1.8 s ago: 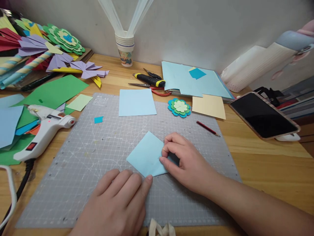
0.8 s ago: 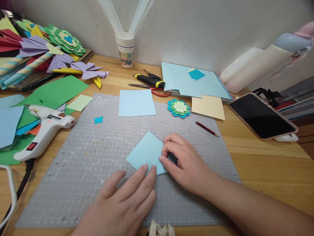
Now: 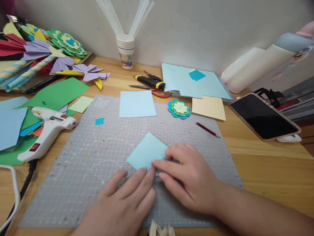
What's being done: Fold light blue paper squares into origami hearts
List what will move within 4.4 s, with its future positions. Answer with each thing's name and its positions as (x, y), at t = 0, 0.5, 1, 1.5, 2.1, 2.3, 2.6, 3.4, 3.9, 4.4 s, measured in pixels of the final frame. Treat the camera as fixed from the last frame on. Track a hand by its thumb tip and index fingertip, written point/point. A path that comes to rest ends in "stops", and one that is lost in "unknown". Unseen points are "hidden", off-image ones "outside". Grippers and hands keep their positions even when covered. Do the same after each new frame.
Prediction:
folded light blue origami paper: (150, 155) (153, 156) (154, 156) (154, 155) (153, 157) (153, 155) (159, 158) (152, 166) (147, 166) (140, 160)
left hand: (150, 202)/(151, 193) (152, 201)/(153, 191) (148, 198)/(153, 191) (153, 200)/(158, 182) (146, 186)/(150, 186) (150, 180)/(153, 174) (146, 169)/(157, 161) (143, 207)/(156, 189) (151, 206)/(160, 191) (136, 199)/(150, 190)
right hand: (164, 172)/(157, 168) (169, 177)/(163, 174) (173, 191)/(164, 175) (187, 191)/(176, 173) (165, 181)/(163, 168) (164, 174)/(157, 164) (172, 161)/(166, 152) (170, 179)/(160, 175) (173, 168)/(151, 156) (174, 194)/(148, 181)

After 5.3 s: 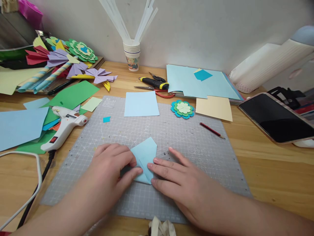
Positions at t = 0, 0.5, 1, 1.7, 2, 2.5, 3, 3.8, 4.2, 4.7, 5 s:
folded light blue origami paper: (144, 159) (145, 158) (144, 158) (146, 160) (146, 159) (146, 158) (146, 159) (139, 161) (142, 161) (145, 169) (144, 172)
left hand: (139, 167)/(134, 172) (139, 163)/(132, 168) (136, 163)/(129, 165) (139, 162)/(142, 168) (139, 162)/(141, 167) (140, 162)/(142, 168) (139, 162)/(141, 167) (124, 171)/(125, 165) (131, 176)/(136, 165) (138, 163)/(140, 151) (139, 159)/(137, 155)
right hand: (170, 188)/(152, 186) (169, 198)/(147, 183) (166, 201)/(148, 182) (165, 197)/(151, 186) (165, 200)/(148, 185) (160, 203)/(142, 180) (162, 196)/(154, 190) (163, 196)/(145, 183) (167, 194)/(146, 183) (170, 183)/(151, 173) (168, 187)/(149, 177)

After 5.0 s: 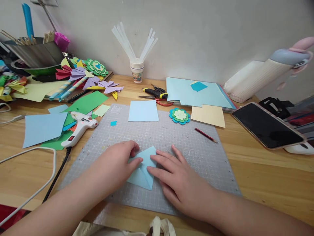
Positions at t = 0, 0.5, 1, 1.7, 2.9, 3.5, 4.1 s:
folded light blue origami paper: (143, 168) (143, 169) (162, 154) (159, 174) (153, 169) (153, 165) (153, 165)
left hand: (140, 156)/(138, 154) (139, 178)/(145, 165) (164, 164)/(156, 167) (161, 165)/(150, 170) (143, 185)/(153, 180) (147, 169)/(144, 176) (147, 165)/(140, 174)
right hand: (164, 182)/(148, 172) (164, 180)/(149, 173) (168, 165)/(165, 158) (164, 163)/(166, 171) (165, 186)/(155, 180) (164, 169)/(166, 174) (162, 165)/(167, 171)

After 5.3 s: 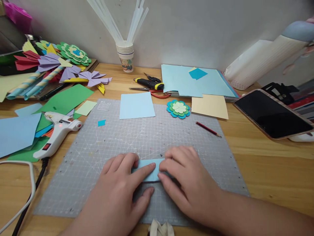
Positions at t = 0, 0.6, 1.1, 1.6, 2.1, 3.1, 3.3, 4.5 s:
folded light blue origami paper: (151, 170) (151, 169) (154, 171) (153, 170) (150, 173) (154, 172) (151, 177) (153, 173)
left hand: (146, 184)/(157, 166) (141, 195)/(156, 168) (147, 199)/(155, 168) (152, 203)/(153, 168) (148, 186)/(155, 168) (149, 158)/(148, 155) (151, 159)/(146, 162) (154, 160)/(145, 167)
right hand: (162, 173)/(161, 178) (146, 208)/(141, 186) (152, 222)/(151, 184) (164, 206)/(163, 177) (163, 189)/(163, 180) (156, 157)/(160, 170) (152, 167)/(155, 175) (154, 162)/(161, 176)

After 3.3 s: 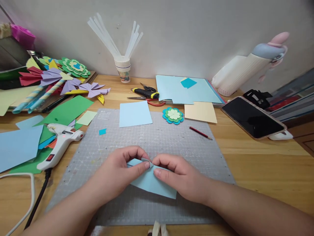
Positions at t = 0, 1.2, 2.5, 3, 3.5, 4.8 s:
folded light blue origami paper: (152, 179) (154, 176) (153, 172) (152, 170) (149, 173) (154, 177)
left hand: (152, 163)/(147, 166) (154, 163)/(147, 171) (150, 156)/(144, 160) (151, 158)/(146, 166) (149, 160)/(144, 168) (155, 169)/(151, 170)
right hand: (153, 170)/(156, 178) (154, 165)/(161, 177) (160, 161)/(165, 171) (163, 159)/(164, 168) (161, 162)/(163, 168) (159, 166)/(166, 179)

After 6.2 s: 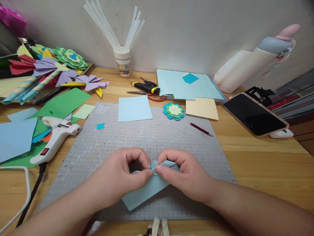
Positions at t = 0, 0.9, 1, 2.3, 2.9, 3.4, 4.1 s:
folded light blue origami paper: (150, 184) (150, 186) (149, 187) (161, 176) (165, 170) stops
left hand: (153, 170)/(146, 174) (154, 172)/(147, 179) (156, 174)/(147, 180) (154, 165)/(149, 174) (154, 166)/(159, 159) (151, 167)/(158, 174) (160, 173)/(169, 182)
right hand: (156, 168)/(160, 175) (156, 167)/(162, 173) (156, 169)/(162, 175) (158, 159)/(155, 159) (151, 165)/(160, 172) (147, 168)/(156, 174) (150, 169)/(162, 172)

